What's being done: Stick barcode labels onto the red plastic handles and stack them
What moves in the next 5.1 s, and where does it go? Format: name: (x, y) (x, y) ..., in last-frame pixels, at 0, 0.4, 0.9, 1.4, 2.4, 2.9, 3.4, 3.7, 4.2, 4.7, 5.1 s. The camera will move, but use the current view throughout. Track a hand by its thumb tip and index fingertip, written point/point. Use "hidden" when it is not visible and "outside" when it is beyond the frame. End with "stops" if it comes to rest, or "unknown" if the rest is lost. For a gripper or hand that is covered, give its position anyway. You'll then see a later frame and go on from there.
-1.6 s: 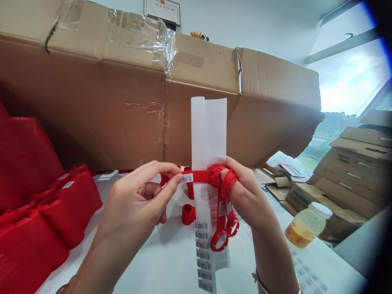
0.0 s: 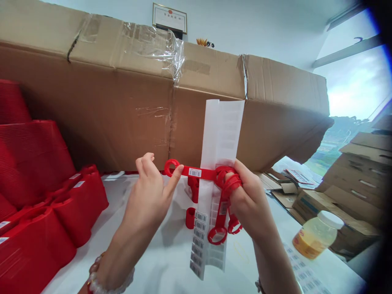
bunch of red plastic handles: (220, 188) (217, 189) (223, 180) (221, 179) (237, 172) (235, 167) (233, 168) (235, 172) (234, 180) (224, 200) (224, 202)
white barcode label backing strip: (214, 188) (210, 191) (216, 173) (216, 184) (237, 162) (228, 171) (226, 172) (229, 170) (227, 183) (213, 204) (213, 204)
small barcode label: (195, 172) (187, 175) (201, 171) (214, 182) (233, 185) (232, 178) (230, 181) (231, 182) (229, 192) (220, 217) (220, 220)
small barcode label: hidden hidden hidden hidden hidden (215, 184) (213, 187) (214, 189) (205, 185) (194, 181) (194, 183)
small barcode label: hidden hidden hidden hidden hidden hidden hidden hidden (206, 216) (190, 226) (187, 227)
left hand: (180, 164)/(159, 156) (195, 171)/(170, 157) (174, 164)/(170, 167) (181, 173)/(173, 169) (208, 194)/(205, 200) unknown
right hand: (223, 169)/(216, 178) (218, 174)/(213, 182) (223, 165)/(217, 169) (224, 164)/(218, 169) (250, 155)/(240, 162) (247, 154)/(238, 154) (245, 153)/(236, 158) (245, 155)/(240, 161) (236, 161)/(230, 166) (219, 174)/(212, 184) (220, 175)/(210, 185)

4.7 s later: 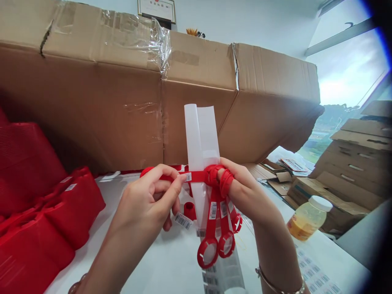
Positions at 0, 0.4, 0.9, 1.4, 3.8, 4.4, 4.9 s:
bunch of red plastic handles: (216, 194) (216, 195) (216, 196) (210, 189) (213, 186) (208, 195) (209, 197)
white barcode label backing strip: (206, 198) (206, 199) (205, 198) (200, 197) (207, 192) (199, 201) (199, 202)
small barcode label: (213, 211) (213, 213) (213, 215) (205, 204) (222, 203) (217, 215) (218, 216)
small barcode label: (186, 177) (186, 178) (184, 178) (183, 174) (202, 199) (195, 215) (196, 216)
small barcode label: (183, 221) (180, 222) (179, 220) (168, 192) hidden (174, 183) (175, 184)
left hand: (189, 175)/(180, 187) (187, 177)/(181, 187) (187, 178)/(180, 188) (179, 172)/(151, 173) unknown
right hand: (211, 168)/(204, 179) (212, 169)/(203, 180) (212, 170)/(203, 181) (207, 170)/(199, 177) (212, 166)/(207, 175) (202, 173)/(196, 185) (202, 175)/(192, 183)

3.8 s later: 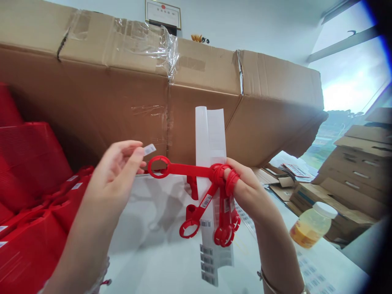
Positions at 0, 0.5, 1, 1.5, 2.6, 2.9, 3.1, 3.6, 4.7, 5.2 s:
bunch of red plastic handles: (217, 188) (214, 197) (215, 199) (214, 200) (219, 193) (219, 192) (216, 190) (223, 184) (236, 174) (223, 182)
white barcode label backing strip: (212, 194) (204, 202) (204, 203) (204, 204) (209, 193) (211, 196) (212, 199) (221, 196) (234, 184) (225, 196)
small barcode label: (227, 205) (223, 217) (224, 218) (224, 220) hidden hidden hidden hidden hidden hidden
small barcode label: (206, 201) (201, 216) (202, 217) (201, 220) (207, 211) (215, 216) (214, 209) (219, 199) (232, 182) (220, 196)
small barcode label: hidden (181, 184) (181, 185) (180, 185) (191, 174) (192, 186) (196, 195) (203, 184) (220, 165) (205, 182)
right hand: (217, 168)/(212, 178) (208, 175)/(201, 187) (208, 177)/(198, 185) (206, 178)/(200, 189) (222, 168)/(214, 181) (219, 170)/(210, 177) (215, 170)/(205, 173) (223, 164)/(215, 168) (241, 156)/(235, 160) (225, 165)/(220, 171)

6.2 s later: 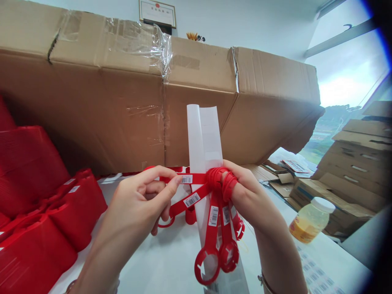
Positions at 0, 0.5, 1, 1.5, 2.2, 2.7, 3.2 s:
bunch of red plastic handles: (216, 196) (214, 198) (207, 191) (216, 190) (216, 188) (214, 197) (208, 193)
white barcode label backing strip: (208, 198) (206, 198) (198, 200) (208, 184) (158, 202) (152, 212) (152, 212)
small barcode label: (213, 216) (209, 219) (202, 208) (215, 201) hidden hidden hidden
small barcode label: (192, 199) (189, 200) (187, 197) (205, 197) hidden hidden hidden
small barcode label: (186, 179) (184, 179) (179, 171) (192, 180) hidden hidden hidden
left hand: (183, 178)/(181, 189) (185, 176)/(174, 191) (179, 169)/(164, 156) (169, 164)/(168, 185) (159, 171)/(158, 178) (177, 194)/(172, 192) (209, 198)/(212, 197)
right hand: (213, 171)/(203, 179) (212, 173)/(206, 185) (206, 169)/(199, 176) (215, 168)/(207, 171) (224, 175)/(210, 169) (207, 176)/(202, 170) (204, 169)/(202, 161)

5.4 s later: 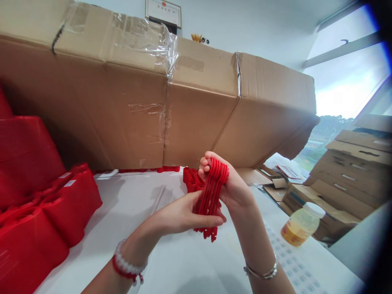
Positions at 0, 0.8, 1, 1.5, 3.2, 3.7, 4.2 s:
bunch of red plastic handles: (210, 198) (208, 194) (204, 190) (177, 185) hidden hidden hidden
left hand: (228, 222)/(223, 219) (210, 230)/(199, 221) (202, 217)/(194, 216) (180, 198)/(173, 202) unknown
right hand: (204, 162)/(208, 158) (212, 163)/(208, 164) (213, 162)/(207, 162) (191, 191)/(177, 176) unknown

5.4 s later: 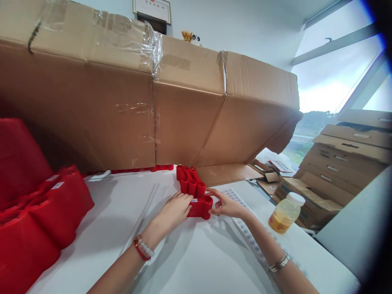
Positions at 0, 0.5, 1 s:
right hand: (210, 213)/(203, 191) (204, 219)/(203, 211) (207, 225)/(203, 207)

